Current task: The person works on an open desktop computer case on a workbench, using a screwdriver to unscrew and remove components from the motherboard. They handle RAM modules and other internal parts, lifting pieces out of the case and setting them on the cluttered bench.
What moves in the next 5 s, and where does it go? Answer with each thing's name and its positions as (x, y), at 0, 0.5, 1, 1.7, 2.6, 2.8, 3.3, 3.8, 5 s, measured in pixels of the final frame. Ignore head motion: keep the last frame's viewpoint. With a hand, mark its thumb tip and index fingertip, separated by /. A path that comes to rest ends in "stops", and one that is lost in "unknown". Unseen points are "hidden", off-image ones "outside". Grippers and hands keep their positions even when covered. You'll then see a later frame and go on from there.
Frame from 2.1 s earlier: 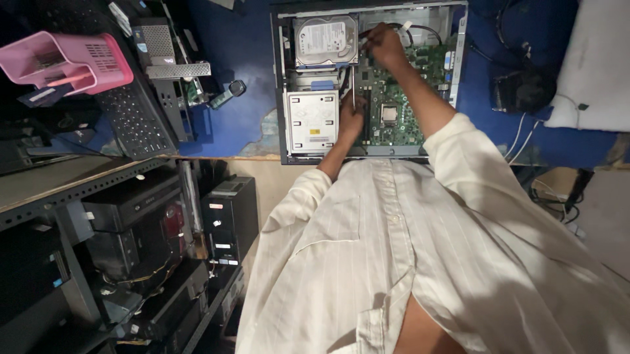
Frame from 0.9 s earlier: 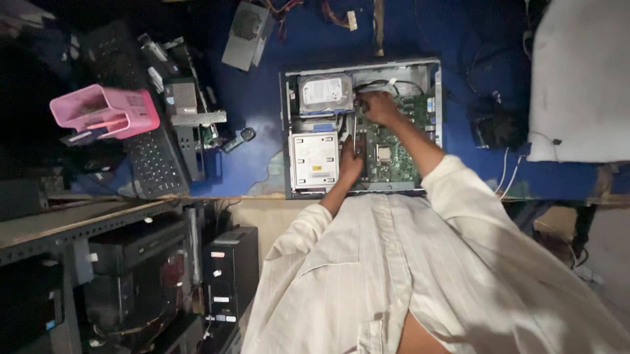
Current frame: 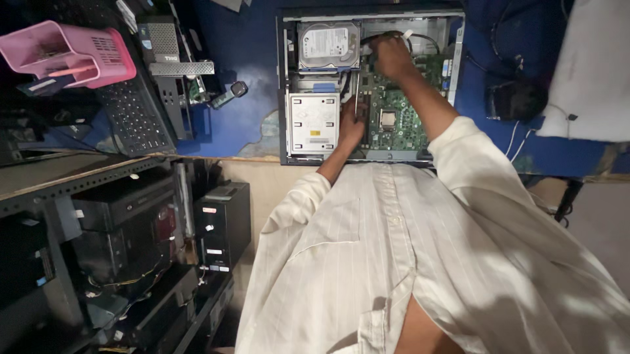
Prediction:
green-handled screwdriver: (356, 108) (357, 110) (356, 111) (374, 111) (429, 151) (427, 153) (424, 162) (420, 164) (442, 125)
left hand: (365, 108)/(364, 84) (365, 112)/(369, 98) (364, 111)/(369, 99) (366, 83)/(381, 75) (349, 129)/(347, 125) (354, 135)/(350, 136) (357, 144)/(354, 143) (353, 154)/(353, 151) (361, 140)/(358, 137)
right hand: (375, 57)/(364, 42) (365, 54)/(357, 34) (365, 54)/(359, 36) (374, 125)/(379, 104) (409, 136)/(413, 128) (408, 139)/(412, 132) (405, 148)/(410, 141) (402, 149)/(405, 142) (424, 120)/(429, 114)

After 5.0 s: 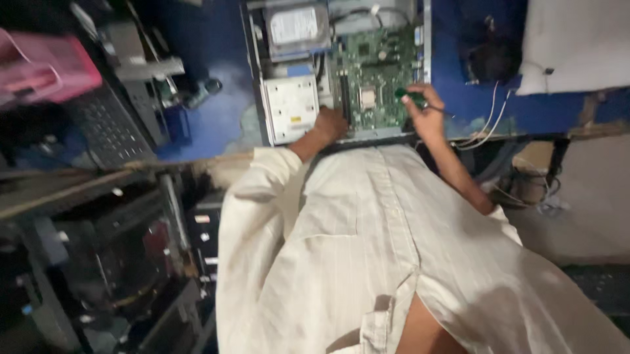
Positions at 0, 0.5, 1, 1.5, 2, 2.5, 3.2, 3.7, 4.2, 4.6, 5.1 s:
green-handled screwdriver: (423, 102) (432, 107) (431, 107) (434, 107) (435, 128) (443, 123) (422, 113) (402, 99) (397, 111) stops
left hand: (346, 128)/(342, 125) (343, 130)/(342, 126) (326, 118)/(329, 116) (331, 118)/(333, 114) (338, 123)/(337, 124) (341, 121)/(342, 122) (335, 123)/(334, 122) (330, 123)/(329, 121) (328, 122)/(325, 121) (326, 121)/(324, 120) (323, 116)/(325, 114)
right hand: (404, 100)/(409, 93) (412, 103)/(417, 96) (407, 106)/(409, 100) (408, 105)/(411, 99) (414, 119)/(419, 115) (420, 114)/(425, 110) (402, 108)/(405, 102) (384, 96)/(388, 88) (378, 104)/(380, 96) stops

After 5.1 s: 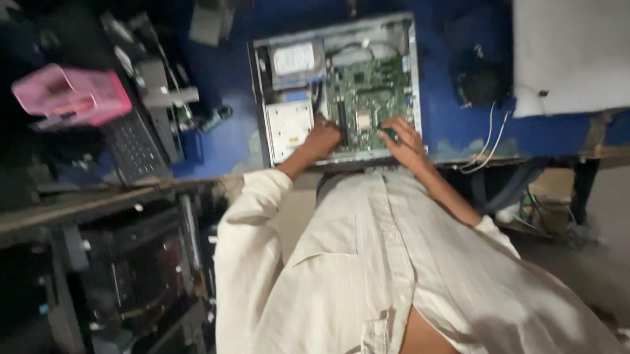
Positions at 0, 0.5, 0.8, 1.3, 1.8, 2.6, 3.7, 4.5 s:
green-handled screwdriver: (400, 141) (410, 141) (411, 141) (411, 143) (412, 149) stops
left hand: (333, 143)/(334, 141) (328, 135)/(328, 131) (323, 140)/(324, 133) (326, 138)/(330, 133) (342, 154)/(346, 146) (346, 143)/(350, 139) (341, 153)/(344, 150) (334, 147)/(337, 142)
right hand: (382, 134)/(384, 126) (390, 136)/(393, 129) (391, 135)/(393, 128) (391, 137)/(393, 131) (392, 142)/(394, 135) stops

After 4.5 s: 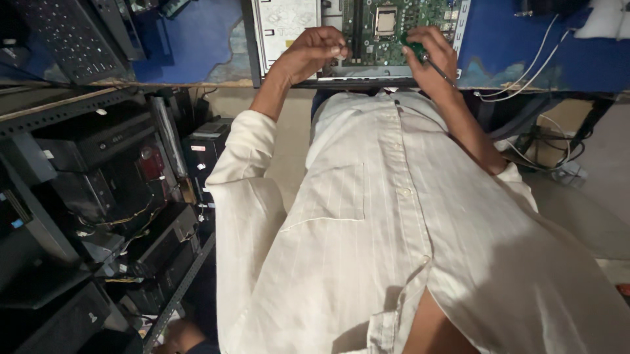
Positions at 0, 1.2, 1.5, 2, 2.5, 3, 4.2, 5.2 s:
green-handled screwdriver: (429, 60) (419, 61) (415, 55) (414, 50) (414, 46) stops
left hand: (339, 51)/(342, 42) (339, 60)/(342, 56) (339, 53)/(341, 49) (339, 52)/(340, 46) stops
right hand: (406, 49)/(410, 40) (398, 47)/(402, 38) (397, 43)/(400, 34) (395, 39)/(398, 30) stops

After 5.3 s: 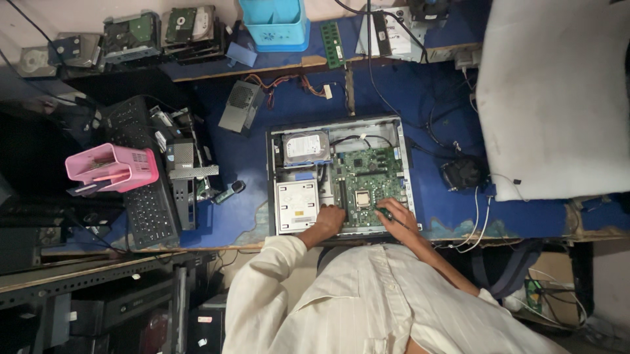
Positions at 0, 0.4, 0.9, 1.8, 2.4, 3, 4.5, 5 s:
green-handled screwdriver: (393, 217) (392, 220) (391, 221) (441, 229) (481, 235) (350, 223) (330, 208) (331, 208)
RAM stick with white label: (381, 32) (381, 32) (381, 32) hidden hidden hidden (357, 51) (355, 65)
left hand: (340, 221)/(339, 219) (337, 223)/(337, 221) (336, 226)/(338, 221) (347, 221)/(347, 217) (345, 226)/(354, 221) (354, 205)/(359, 198) (336, 198)/(339, 190) (337, 200)/(341, 191)
right hand: (377, 213)/(379, 207) (376, 214)/(377, 208) (375, 215)/(377, 209) (387, 211)/(390, 206) (462, 222)/(466, 222) (434, 196)/(442, 187) (342, 63)/(358, 52) unknown

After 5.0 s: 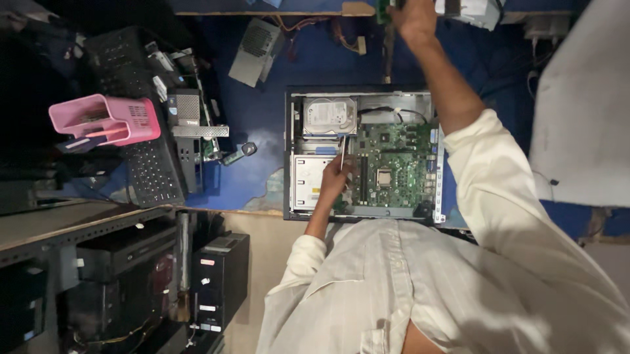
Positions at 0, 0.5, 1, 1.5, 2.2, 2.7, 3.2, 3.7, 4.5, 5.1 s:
green-handled screwdriver: (342, 171) (340, 172) (338, 140) (337, 131) (352, 128) stops
RAM stick with white label: (399, 9) (393, 30) (365, 165) (389, 161) (372, 158) (367, 163) stops
left hand: (349, 164)/(354, 154) (349, 162)/(353, 160) (360, 134)/(360, 132) (351, 124)/(347, 105) (372, 136)/(374, 135) (372, 135)/(376, 132) (372, 137)/(375, 135) (373, 133)/(375, 132) (371, 138)/(372, 136) (372, 138)/(371, 137)

